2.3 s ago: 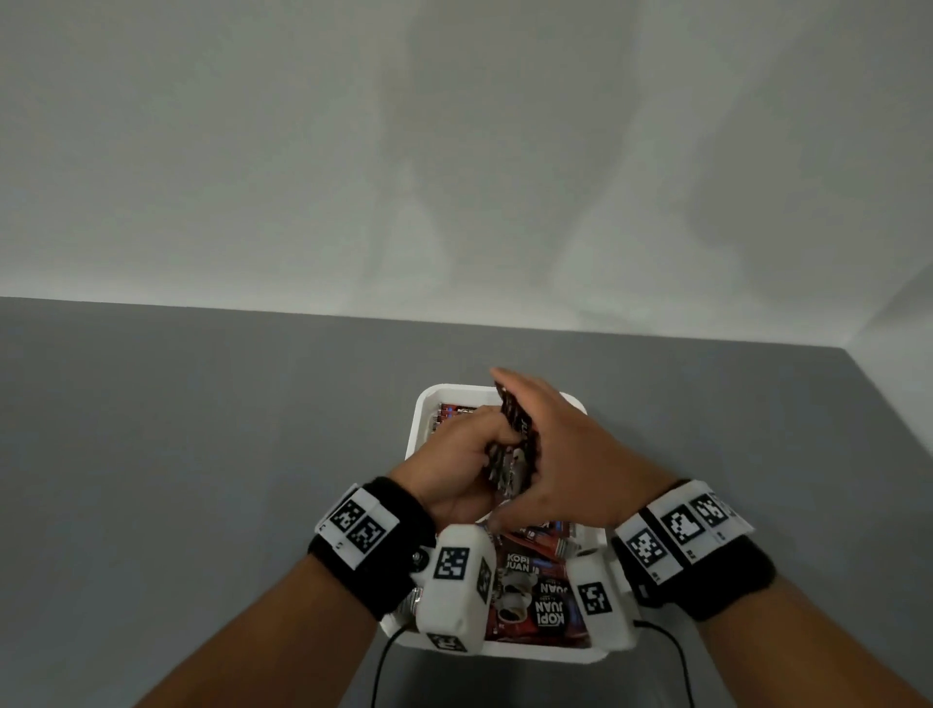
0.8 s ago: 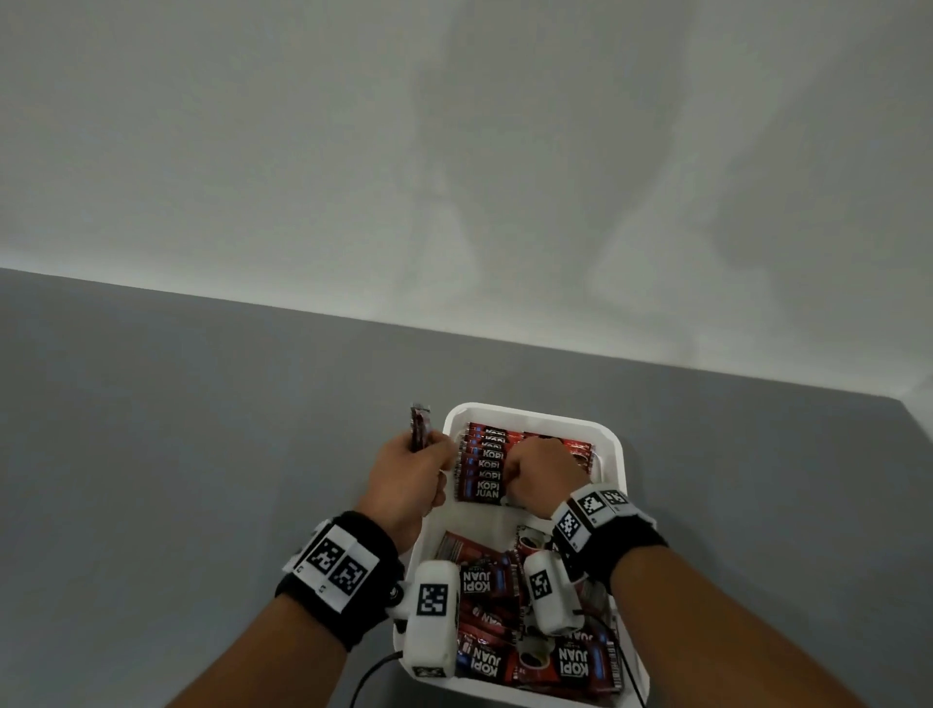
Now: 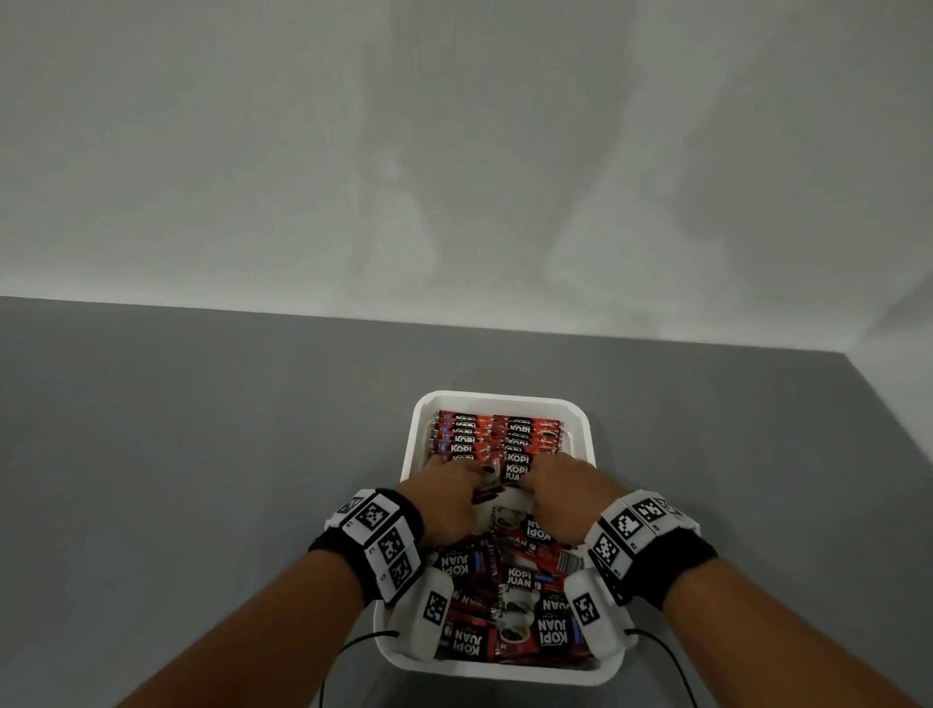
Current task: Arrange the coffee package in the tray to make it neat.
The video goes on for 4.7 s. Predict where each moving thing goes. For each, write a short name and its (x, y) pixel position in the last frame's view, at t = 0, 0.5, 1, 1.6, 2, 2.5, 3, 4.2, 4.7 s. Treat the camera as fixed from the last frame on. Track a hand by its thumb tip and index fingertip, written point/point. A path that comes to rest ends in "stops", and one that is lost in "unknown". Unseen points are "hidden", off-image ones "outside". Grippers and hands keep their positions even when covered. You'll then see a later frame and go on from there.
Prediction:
first bunch of red coffee sachets: (485, 483) (486, 486) (458, 406) (422, 395) (427, 422) (468, 465) (481, 475) (405, 401) (393, 416)
red Kopi Juan sachet: hidden hidden hidden (486, 412) (511, 475) (512, 487) (517, 476) (518, 481) hidden
red Kopi Juan sachet: hidden hidden hidden hidden hidden hidden hidden (467, 410) (458, 479)
left hand: (460, 511)/(482, 496) (460, 510)/(487, 504) (492, 412)/(493, 406) (478, 401)/(472, 405) (452, 443)/(456, 443) (456, 480)/(474, 480) (460, 493)/(483, 486) (455, 408)/(458, 413) (404, 450)/(414, 434)
right hand: (540, 504)/(527, 498) (541, 501)/(531, 497) (488, 439)/(497, 423) (503, 429)/(510, 414) (531, 467)/(523, 472) (525, 496)/(519, 502) (512, 518)/(514, 499) (488, 429)/(492, 426) (482, 484)/(480, 478)

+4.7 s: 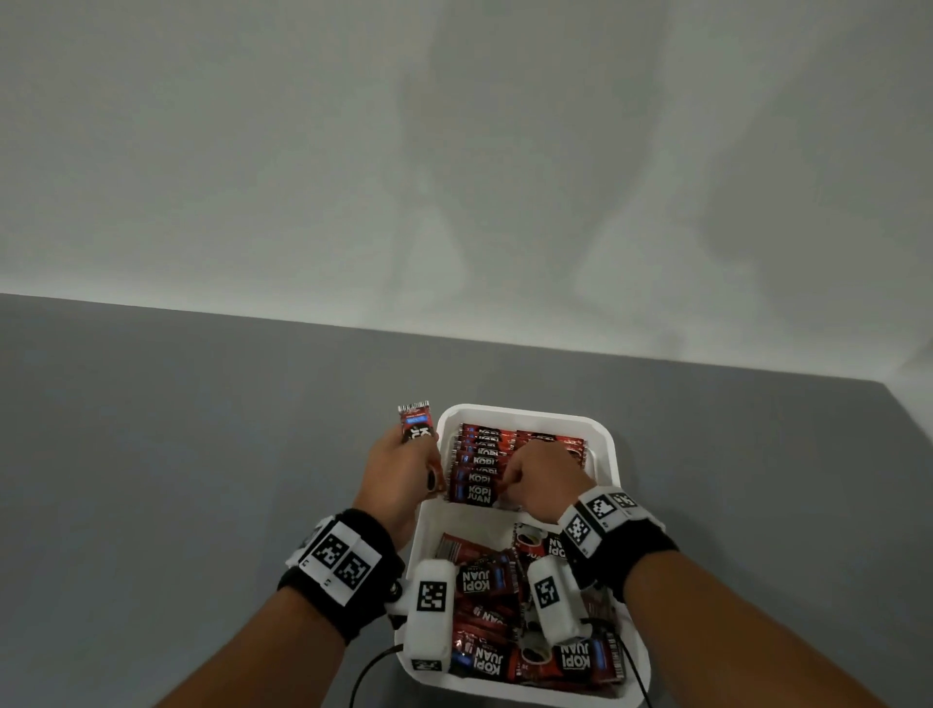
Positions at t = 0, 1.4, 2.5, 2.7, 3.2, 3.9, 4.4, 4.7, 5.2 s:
first bunch of red coffee sachets: (418, 428) (536, 507) (543, 508) (543, 508) hidden hidden hidden hidden hidden
second bunch of red coffee sachets: hidden hidden (513, 576) (519, 569) (516, 523) (516, 465) (517, 466) (516, 470) (523, 478)
left hand: (428, 462)/(439, 447) (471, 500)/(486, 495) (506, 610)/(491, 579) (504, 593)/(493, 576) (496, 546)/(492, 548) (526, 453)/(546, 451) (534, 446)/(551, 446) (528, 452)/(554, 452) (562, 465)/(573, 459)
right hand: (503, 500)/(501, 494) (567, 490)/(558, 492) (549, 587)/(545, 559) (553, 569)/(534, 535) (536, 539)/(528, 531) (500, 498)/(510, 408) (478, 539)/(517, 393) (502, 510)/(528, 386) (510, 566)/(513, 392)

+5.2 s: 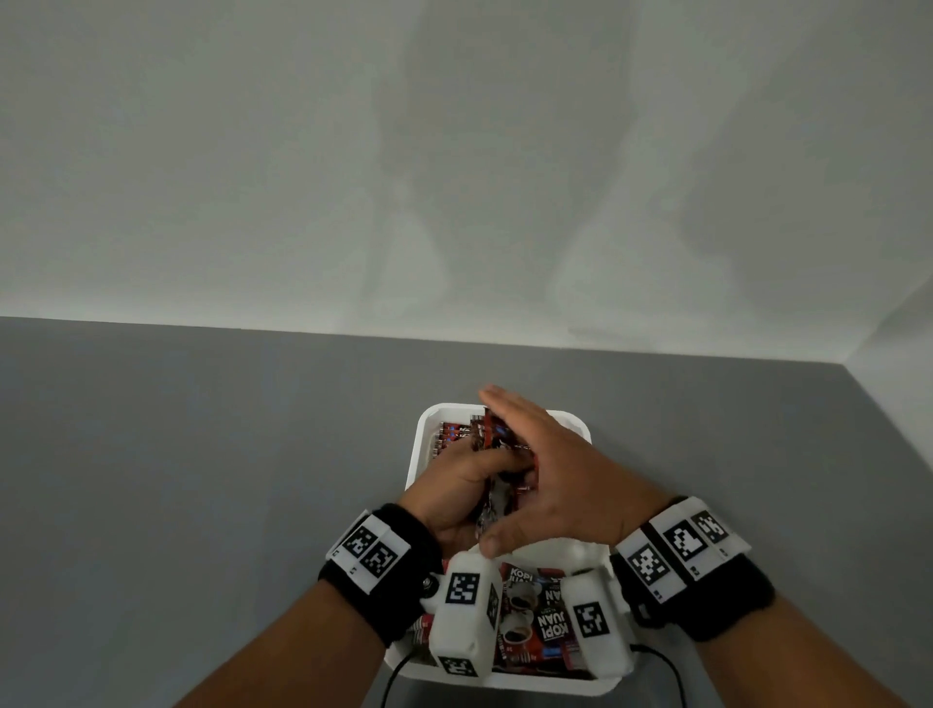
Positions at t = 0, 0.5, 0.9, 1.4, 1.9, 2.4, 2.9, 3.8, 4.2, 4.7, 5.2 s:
second bunch of red coffee sachets: (496, 470) (502, 480) (483, 452) (470, 450) (466, 447) (466, 452) (464, 447) (493, 450) (524, 435) (515, 453) (534, 451)
left hand: (533, 456)/(544, 450) (529, 469)/(542, 461) (523, 448)/(534, 436) (515, 456)/(522, 445) (502, 472)/(506, 463) (484, 451)/(510, 443) (500, 457)/(504, 450) (520, 443)/(537, 454) (523, 450)/(529, 462) (509, 448)/(489, 437) (513, 443)/(528, 454)
right hand: (482, 555)/(484, 387) (496, 545)/(481, 398) (509, 437)/(515, 393) (527, 434)/(513, 423) (530, 439)/(537, 436) (528, 456)/(519, 460) (534, 418)/(536, 414) (510, 418)/(516, 430) (502, 423)/(508, 433) (492, 433)/(482, 434) (502, 421)/(489, 432)

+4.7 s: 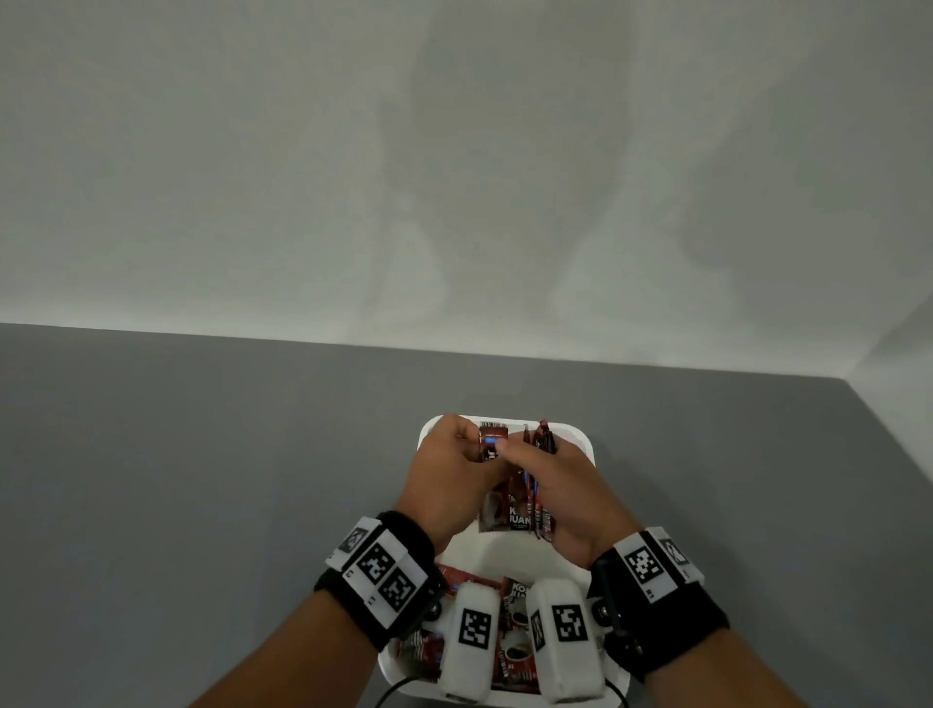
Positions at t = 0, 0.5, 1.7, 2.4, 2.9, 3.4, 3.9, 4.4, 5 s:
second bunch of red coffee sachets: (518, 467) (536, 465) (498, 494) (468, 443) (436, 435) (387, 447) (402, 472) (480, 514) (451, 499)
red Kopi Juan sachet: hidden hidden hidden hidden (486, 439) (468, 516) stops
left hand: (511, 461)/(491, 450) (515, 457)/(530, 468) (528, 486)/(539, 469) (499, 438)/(500, 424) (475, 435)/(476, 431) (418, 439)/(414, 444) (430, 483)/(436, 475) (469, 539)/(493, 529) (465, 490)/(485, 492)
right hand: (494, 447)/(484, 448) (504, 434)/(491, 445) (485, 572)/(476, 412) (501, 460)/(505, 439) (506, 456)/(503, 447) (496, 510)/(484, 510) (515, 501)/(504, 510) (551, 548)/(532, 548) (524, 518)/(510, 505)

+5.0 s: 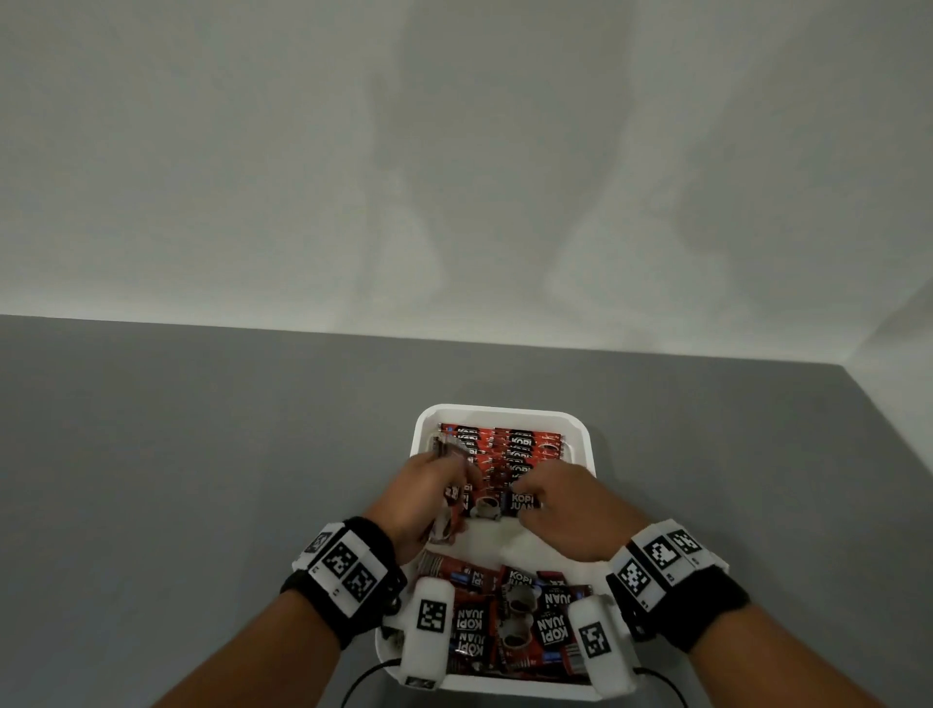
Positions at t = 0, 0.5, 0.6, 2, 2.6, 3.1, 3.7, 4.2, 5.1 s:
second bunch of red coffee sachets: (449, 489) (429, 435) (432, 440) (426, 454) (394, 466) (406, 465) (421, 454) (455, 492) (473, 503)
red Kopi Juan sachet: hidden (495, 452) (496, 460) (519, 515) hidden hidden hidden hidden hidden
red Kopi Juan sachet: hidden hidden hidden (464, 459) (466, 509) (459, 518) (461, 520) hidden hidden
red Kopi Juan sachet: hidden hidden hidden hidden hidden hidden (519, 502) (516, 530) (521, 515)
left hand: (462, 479)/(483, 481) (470, 444)/(473, 446) (470, 450)/(475, 453) (476, 467)/(479, 461) (402, 460)/(421, 445) (424, 473)/(430, 464) (451, 472)/(453, 464) (449, 514)/(472, 518) (457, 519)/(478, 514)
right hand: (522, 507)/(508, 493) (513, 459)/(509, 451) (513, 456)/(510, 454) (488, 486)/(488, 475) (489, 501)/(480, 505) (485, 490)/(479, 497) (527, 487)/(524, 494) (535, 510)/(527, 518) (519, 554)/(533, 546)

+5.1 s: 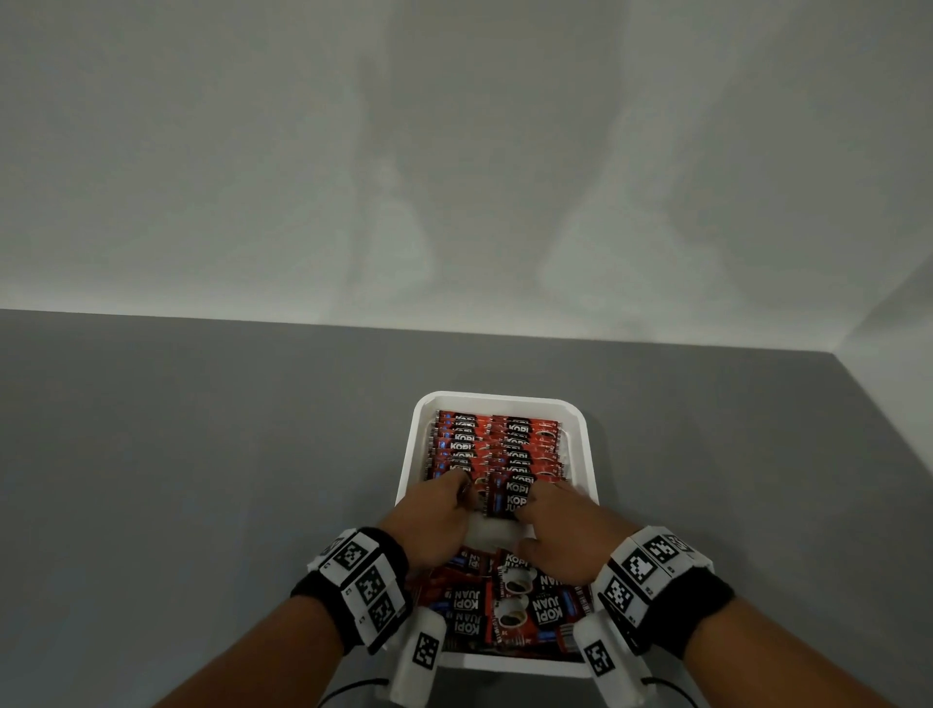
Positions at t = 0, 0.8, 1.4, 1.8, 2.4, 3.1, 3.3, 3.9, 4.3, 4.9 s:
red Kopi Juan sachet: hidden (468, 439) (457, 511) (457, 519) (456, 524) hidden hidden hidden hidden hidden
third bunch of red coffee sachets: hidden hidden hidden hidden (508, 588) (494, 574) (505, 560) (551, 525) (564, 477) (509, 485)
left hand: (452, 508)/(473, 503) (476, 445)/(482, 438) (404, 462)/(404, 459) (409, 471)/(409, 472) (424, 485)/(428, 482) (467, 571)/(477, 548) (470, 582)/(479, 577) (489, 562)/(486, 542) (502, 541)/(504, 527) (532, 443)/(533, 461)
right hand: (514, 542)/(527, 534) (491, 463)/(494, 444) (483, 504)/(473, 504) (484, 496)/(483, 496) (531, 631)/(514, 566) (520, 595)/(501, 570) (522, 562)/(506, 558) (552, 517)/(534, 506) (555, 476)/(542, 465) (513, 523)/(478, 473)

